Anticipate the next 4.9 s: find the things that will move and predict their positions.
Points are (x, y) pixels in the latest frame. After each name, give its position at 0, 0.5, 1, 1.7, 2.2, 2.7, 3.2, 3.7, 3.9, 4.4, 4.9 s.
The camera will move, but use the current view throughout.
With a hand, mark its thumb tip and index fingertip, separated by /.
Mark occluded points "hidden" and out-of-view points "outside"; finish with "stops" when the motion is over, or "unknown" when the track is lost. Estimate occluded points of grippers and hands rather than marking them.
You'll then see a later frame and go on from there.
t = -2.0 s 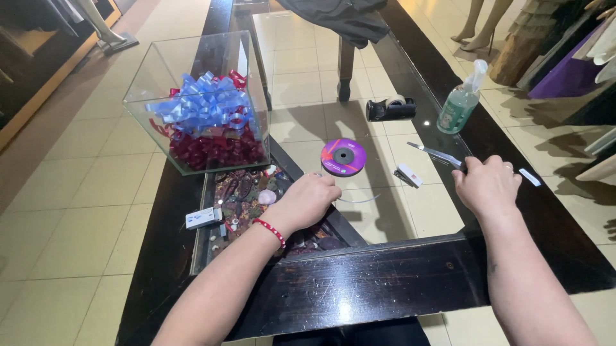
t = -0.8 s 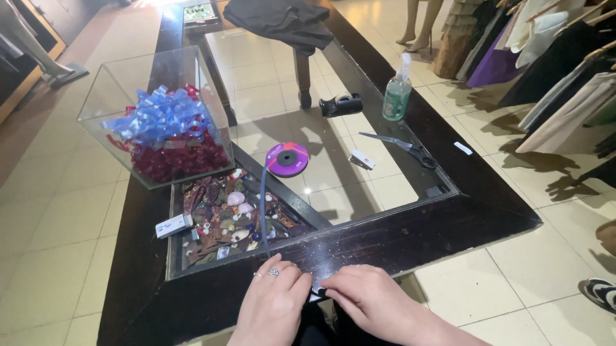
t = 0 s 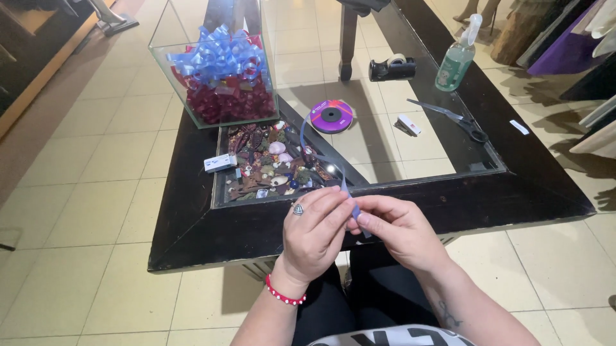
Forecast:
blue ribbon bow piece: (355, 211) (353, 213) (374, 204) (351, 212) (355, 214) (352, 212) (356, 214) (352, 218) (351, 217) stops
left hand: (351, 215)/(355, 202) (342, 203)/(351, 197) (374, 216)/(375, 206) (355, 208)/(359, 206) (354, 206)/(360, 206) (349, 201)/(357, 198) (350, 204)/(357, 200) (357, 210)/(355, 203) (357, 210)/(355, 204) (350, 204)/(350, 199) (352, 205)/(350, 200)
right hand: (357, 216)/(347, 204) (356, 228)/(354, 223) (376, 204)/(378, 201) (363, 219)/(361, 210) (366, 205)/(364, 203) (361, 206)/(362, 210) (362, 206)/(362, 212) (362, 206)/(362, 216) (361, 205)/(362, 215) (358, 203)/(360, 211) (359, 203)/(359, 210)

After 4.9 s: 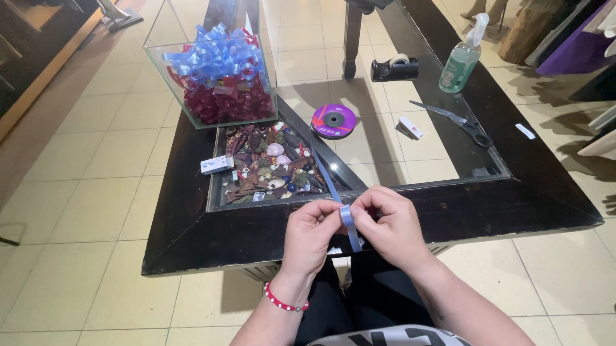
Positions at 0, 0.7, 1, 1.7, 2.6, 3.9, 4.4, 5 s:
blue ribbon bow piece: (346, 217) (318, 214) (326, 220) (329, 223) (343, 214) (332, 215) (321, 220) (320, 207)
left hand: (347, 209)/(346, 204) (321, 203)/(322, 203) (332, 211)/(330, 207) (336, 219)/(336, 215) (334, 212)/(334, 203) (331, 207)/(330, 201) (323, 216)/(320, 210) (323, 201)/(319, 198)
right hand: (353, 208)/(353, 215) (348, 213)/(345, 214) (340, 208)/(338, 209) (337, 208)/(334, 208) (337, 208)/(339, 210) (338, 204)/(337, 207) (329, 189)/(322, 187) (330, 203)/(325, 198)

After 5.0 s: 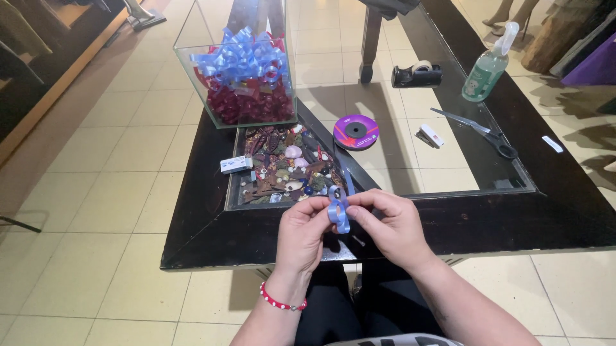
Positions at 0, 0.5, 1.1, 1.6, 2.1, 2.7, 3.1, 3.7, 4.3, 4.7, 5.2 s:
blue ribbon bow piece: (338, 211) (340, 212) (354, 213) (355, 212) (345, 209) (348, 209) (354, 208) (351, 208) (348, 201) (350, 200) (359, 204)
left hand: (340, 206)/(336, 202) (345, 207)/(341, 203) (348, 210)/(346, 203) (350, 210)/(348, 200) (348, 204)/(343, 198) (353, 204)/(347, 199) (352, 205)/(348, 200) (353, 203)/(350, 200) (351, 196)/(347, 194) (353, 195)/(349, 192) (356, 202)/(354, 195)
right hand: (349, 208)/(344, 203) (350, 208)/(345, 204) (352, 208)/(352, 206) (356, 209)/(351, 208) (357, 205)/(353, 208) (354, 203)/(351, 209) (356, 203)/(353, 207) (359, 202)/(358, 208) (374, 183)/(368, 190) (364, 194)/(360, 196) (364, 196)/(361, 201)

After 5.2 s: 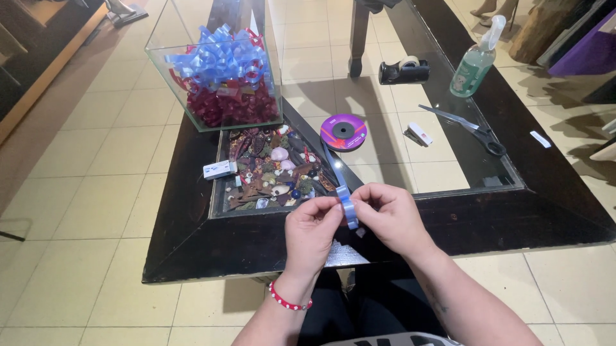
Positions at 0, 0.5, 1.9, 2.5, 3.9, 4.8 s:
small white stapler: (418, 135) (418, 135) (413, 130) (371, 186) (368, 199) (363, 196)
right hand: (351, 200)/(348, 205) (344, 203)/(346, 207) (409, 135)/(412, 127) (368, 192)/(362, 180) (355, 212)/(352, 200) (350, 202)/(351, 193)

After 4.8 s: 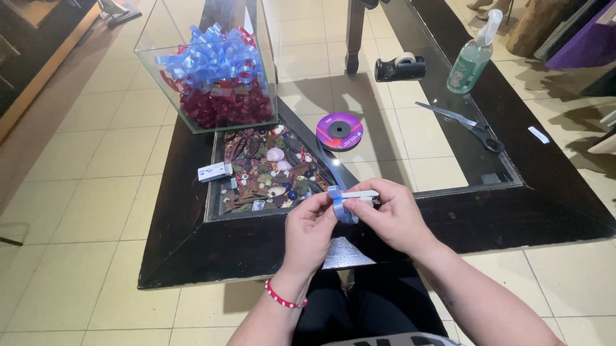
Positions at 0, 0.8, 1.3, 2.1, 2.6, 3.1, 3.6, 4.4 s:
blue ribbon bow piece: (340, 206) (329, 203) (306, 195) (292, 188) (285, 188) (280, 186) (266, 184) (263, 190)
black-handled scissors: (473, 124) (473, 124) (455, 114) (378, 183) (317, 230) (326, 229) (332, 234) (315, 222)
small white stapler: (360, 196) (404, 152) (411, 147) stops
left hand: (343, 203)/(342, 190) (335, 197)/(333, 189) (312, 189)/(309, 188) (293, 183)/(298, 179) (285, 182)/(292, 179) (283, 180)/(289, 176) (267, 179)/(272, 172) (259, 185)/(271, 177)
right hand: (347, 202)/(347, 193) (403, 163)/(406, 143) (448, 125)/(460, 125) (389, 215)/(385, 190) (339, 247)/(327, 233) (346, 247)/(332, 228) (352, 253)/(335, 244) (333, 238)/(318, 238)

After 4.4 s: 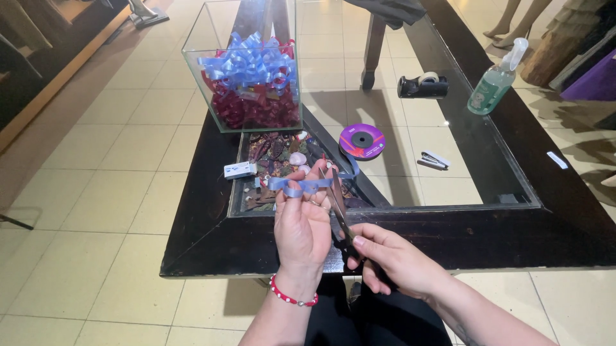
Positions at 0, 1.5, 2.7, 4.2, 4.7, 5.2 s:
blue ribbon bow piece: (294, 186) (266, 22) hidden hidden hidden hidden
black-handled scissors: (342, 221) (504, 163) stops
blue ribbon strand: hidden (333, 135) (333, 135) (350, 170) (360, 175) (368, 182)
left hand: (291, 182)/(301, 175) (255, 26)/(258, 21) (333, 110)/(320, 112) (341, 204)/(342, 206) (357, 207)/(358, 214) (367, 203)/(369, 196)
right hand: (354, 240)/(338, 240) (507, 184)/(530, 167) (442, 184)/(440, 169) (319, 281)/(341, 279) (324, 270)/(334, 270) (338, 270)/(332, 267)

